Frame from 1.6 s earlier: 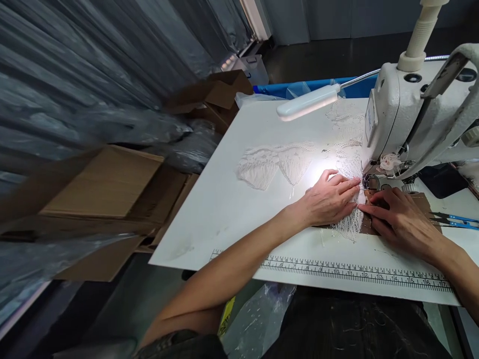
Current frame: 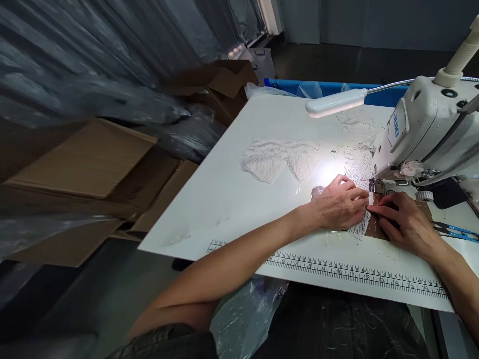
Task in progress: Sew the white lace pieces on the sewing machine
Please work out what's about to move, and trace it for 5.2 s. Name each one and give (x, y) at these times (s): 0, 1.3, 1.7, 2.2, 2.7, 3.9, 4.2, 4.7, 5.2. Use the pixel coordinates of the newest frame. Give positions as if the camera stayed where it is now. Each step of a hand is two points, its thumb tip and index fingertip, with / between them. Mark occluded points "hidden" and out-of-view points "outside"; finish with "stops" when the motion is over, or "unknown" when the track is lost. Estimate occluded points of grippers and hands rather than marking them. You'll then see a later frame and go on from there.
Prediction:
white lace piece: (358, 199) (356, 189) (360, 183) (359, 184) stops
left hand: (366, 209)/(363, 204) (346, 176)/(349, 162) (360, 210)/(353, 210) (369, 205)/(363, 205) (367, 209)/(365, 214) (368, 200)/(364, 203) (372, 210)/(368, 215) (369, 213)/(364, 216) (368, 227)/(361, 219)
right hand: (381, 214)/(366, 210) (384, 210)/(370, 197) (394, 214)/(379, 207) (374, 210)/(374, 210) (381, 227)/(367, 218) (390, 203)/(382, 203) (386, 205)/(375, 199) (381, 209)/(369, 198) (381, 214)/(367, 207)

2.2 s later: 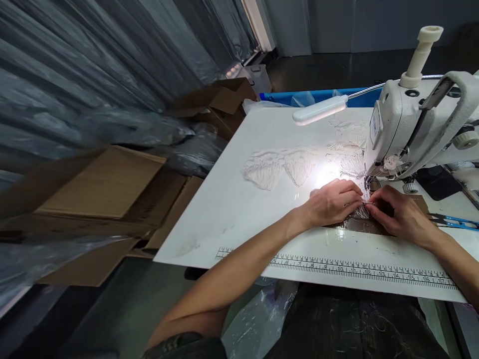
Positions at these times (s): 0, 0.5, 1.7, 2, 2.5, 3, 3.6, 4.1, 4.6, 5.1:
white lace piece: (352, 182) (354, 185) (356, 183) (357, 184) (356, 186) (354, 185) (349, 176) (347, 174) (346, 171) (345, 166)
left hand: (363, 202)/(358, 203) (362, 206)/(361, 210) (361, 197)/(358, 200) (366, 206)/(363, 211) (364, 210)/(361, 213) (365, 223)/(359, 216) (363, 215)/(359, 208) (362, 214)/(360, 202) (361, 210)/(362, 196) (361, 213)/(364, 189)
right hand: (368, 206)/(369, 206) (377, 222)/(364, 214) (385, 198)/(378, 199) (382, 201)/(371, 196) (377, 205)/(365, 196) (378, 210)/(364, 204) (377, 205)/(363, 196) (377, 205)/(364, 196) (375, 204)/(365, 194) (387, 192)/(383, 196)

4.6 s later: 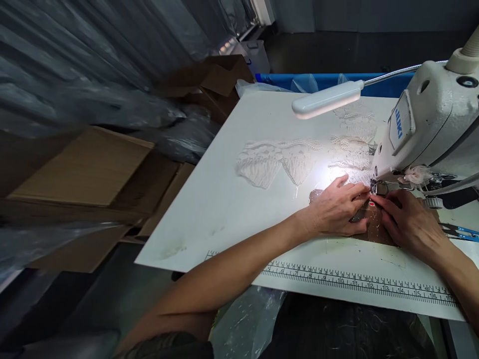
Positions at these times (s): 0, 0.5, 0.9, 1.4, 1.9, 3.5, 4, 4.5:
white lace piece: (352, 173) (352, 167) (352, 164) (349, 160) (349, 152) (353, 167) stops
white lace piece: (280, 161) (280, 161) (280, 161) (280, 161) (280, 161) (283, 161) (351, 224) (365, 230)
left hand: (367, 217)/(369, 201) (367, 220)/(370, 193) (368, 218)/(371, 189) (370, 218)/(366, 178) (364, 184)/(362, 173) (247, 151)/(253, 152) (367, 256)/(363, 232) (283, 173)/(273, 151)
right hand: (382, 210)/(370, 197) (398, 200)/(392, 202) (394, 195)/(390, 195) (395, 203)/(390, 194) (390, 207)/(382, 194) unknown

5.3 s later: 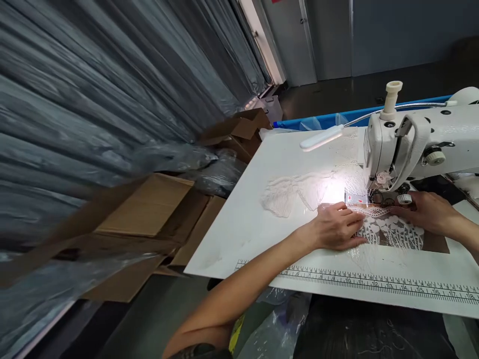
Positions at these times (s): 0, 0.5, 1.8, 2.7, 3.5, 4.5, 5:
white lace piece: (374, 224) (371, 223) (352, 227) (353, 228) (352, 227) (358, 224) (359, 216)
left hand: (368, 242)/(360, 228) (367, 239)/(368, 216) (352, 221)/(346, 199) (351, 219)/(344, 199) (344, 216)/(345, 200) (363, 220)/(362, 209) (364, 216)/(366, 203)
right hand: (388, 210)/(400, 214) (383, 212)/(385, 209) (379, 218)/(363, 211) (376, 231)/(362, 228) (377, 230)/(361, 225) (378, 227)/(364, 222) (381, 222)/(366, 217)

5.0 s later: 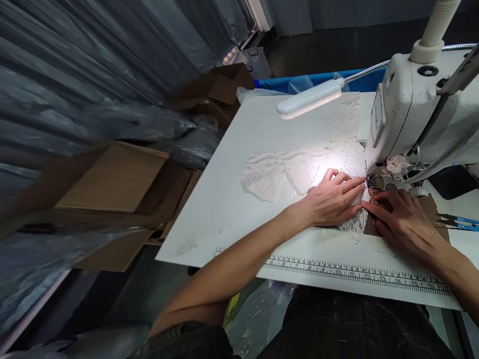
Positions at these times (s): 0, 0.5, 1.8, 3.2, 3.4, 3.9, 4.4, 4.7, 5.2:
white lace piece: (355, 204) (355, 204) (356, 199) (357, 186) stops
left hand: (361, 205)/(364, 189) (360, 205)/(366, 188) (361, 208)/(364, 201) (360, 211)/(360, 206) (362, 208)/(357, 209) (366, 214)/(364, 205) (359, 204)/(359, 208) (361, 210)/(363, 213) (362, 213)/(362, 215)
right hand: (380, 213)/(363, 206) (381, 213)/(363, 205) (380, 209)/(364, 200) (392, 208)/(375, 195) (385, 215)/(371, 204) (371, 212)/(371, 215) (377, 220)/(360, 208) (379, 230)/(362, 218) (385, 202)/(372, 191)

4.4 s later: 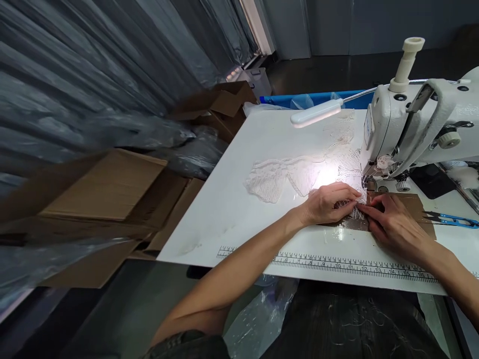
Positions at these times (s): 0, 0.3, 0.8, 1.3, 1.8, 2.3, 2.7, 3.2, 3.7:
white lace piece: (350, 186) (349, 187) (350, 186) (350, 186) (348, 183) (347, 179) (345, 175) (345, 171) (344, 167)
left hand: (355, 201)/(355, 205) (357, 207)/(358, 211) (357, 210)/(357, 213) (355, 214)/(356, 216) (353, 223)/(352, 215) (353, 219)/(357, 205) (353, 214)/(360, 197) (356, 211)/(359, 194) (359, 212)/(359, 187)
right hand: (371, 217)/(355, 208) (373, 225)/(358, 216) (378, 201)/(366, 192) (373, 206)/(364, 198) (374, 206)/(363, 198) (373, 203)/(362, 194) (374, 203)/(362, 195) (375, 204)/(361, 191) (383, 183)/(376, 190)

